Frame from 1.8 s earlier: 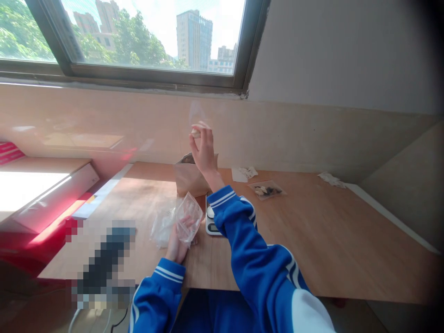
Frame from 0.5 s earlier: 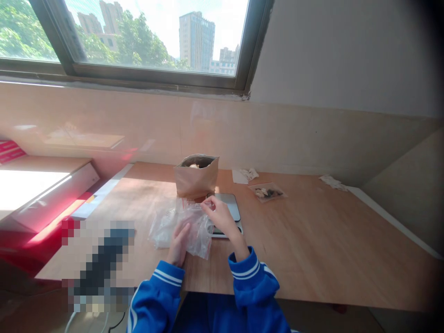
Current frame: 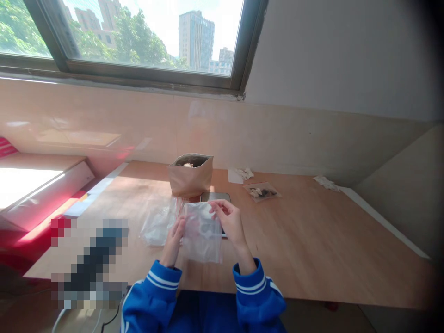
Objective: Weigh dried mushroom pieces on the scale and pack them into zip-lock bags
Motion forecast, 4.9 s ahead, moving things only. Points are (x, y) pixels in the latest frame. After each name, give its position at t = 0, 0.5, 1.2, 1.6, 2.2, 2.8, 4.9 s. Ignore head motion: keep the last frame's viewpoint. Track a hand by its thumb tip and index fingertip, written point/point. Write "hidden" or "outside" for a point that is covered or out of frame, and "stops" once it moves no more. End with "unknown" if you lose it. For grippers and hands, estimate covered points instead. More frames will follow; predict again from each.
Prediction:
clear zip-lock bag with red seal: (201, 232) (179, 234) (178, 212) (163, 219) stops
clear zip-lock bag with red seal: (262, 192) (262, 192) (262, 192) (262, 190) (233, 237) (199, 239) (208, 244)
handful of dried mushroom pieces: (261, 192) (261, 192) (261, 192) (262, 190) (235, 244) hidden (199, 252)
left hand: (185, 221)/(191, 219) (169, 214)/(164, 219) (171, 225)/(164, 222) (160, 226)/(144, 222) (205, 237)/(202, 224) (195, 235)/(196, 241) unknown
right hand: (212, 204)/(208, 206) (192, 255)/(186, 237) (226, 229)/(220, 221) (252, 201)/(255, 193) (256, 224)/(252, 220) (197, 247)/(201, 256) (222, 233)/(216, 232)

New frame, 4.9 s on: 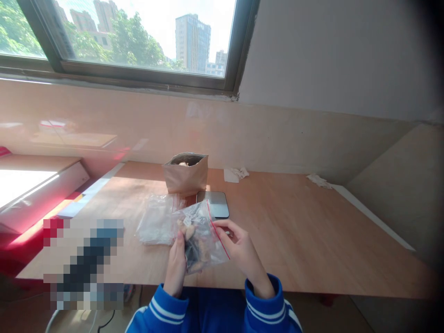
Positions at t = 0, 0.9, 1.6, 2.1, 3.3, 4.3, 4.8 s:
clear zip-lock bag with red seal: (201, 238) (188, 232) (188, 223) (191, 219) (168, 220) stops
handful of dried mushroom pieces: (192, 246) (210, 221) (180, 229) (193, 224) (182, 150) (194, 149) (178, 152)
right hand: (216, 229)/(210, 228) (218, 217)/(219, 208) (184, 231)/(189, 225) (190, 224)/(187, 221) (179, 152)/(186, 150) (194, 149)/(200, 147) (178, 158)/(181, 152)

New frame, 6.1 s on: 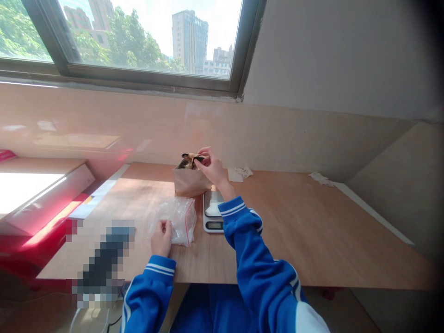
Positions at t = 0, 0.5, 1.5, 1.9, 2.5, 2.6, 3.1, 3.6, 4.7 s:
left hand: (170, 222)/(170, 226) (171, 222)/(170, 226) (171, 222)/(171, 226) (171, 222)/(171, 226) (171, 222)/(171, 226) (171, 222)/(171, 226) (172, 221)/(172, 224) (166, 221)/(167, 223) (158, 224)/(159, 218)
right hand: (196, 160)/(198, 154) (193, 165)/(192, 159) (197, 162)/(191, 158) (199, 159)/(199, 165) (194, 163)/(205, 146) (195, 159)/(205, 144) (200, 205)/(200, 208) (193, 233)/(200, 218) (233, 231)/(226, 225)

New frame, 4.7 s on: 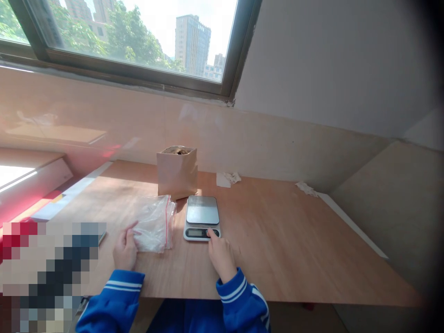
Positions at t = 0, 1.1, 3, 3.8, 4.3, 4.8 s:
clear zip-lock bag with red seal: (154, 224) (169, 228) stops
left hand: (132, 229)/(136, 222) (135, 230)/(139, 225) (186, 159)/(180, 158) unknown
right hand: (214, 240)/(207, 233) (257, 220)/(254, 217) (252, 220)/(248, 220) stops

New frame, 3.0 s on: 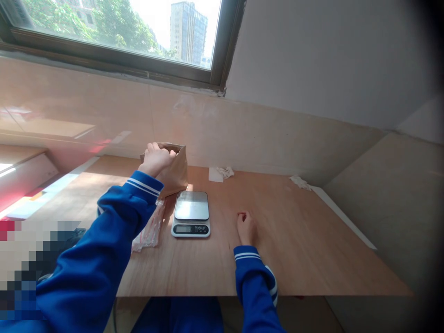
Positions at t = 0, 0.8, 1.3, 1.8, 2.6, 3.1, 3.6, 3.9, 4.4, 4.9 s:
bunch of dark and tan dried mushroom slices: hidden hidden hidden hidden hidden (172, 148) (176, 147) (196, 183) (199, 197) (196, 202)

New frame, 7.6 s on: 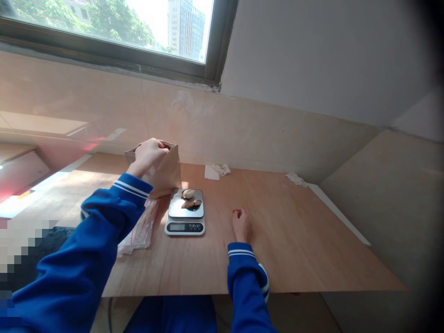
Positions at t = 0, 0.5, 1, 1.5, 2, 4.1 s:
tan dried mushroom pieces: hidden (159, 144) (177, 185) (179, 205) stops

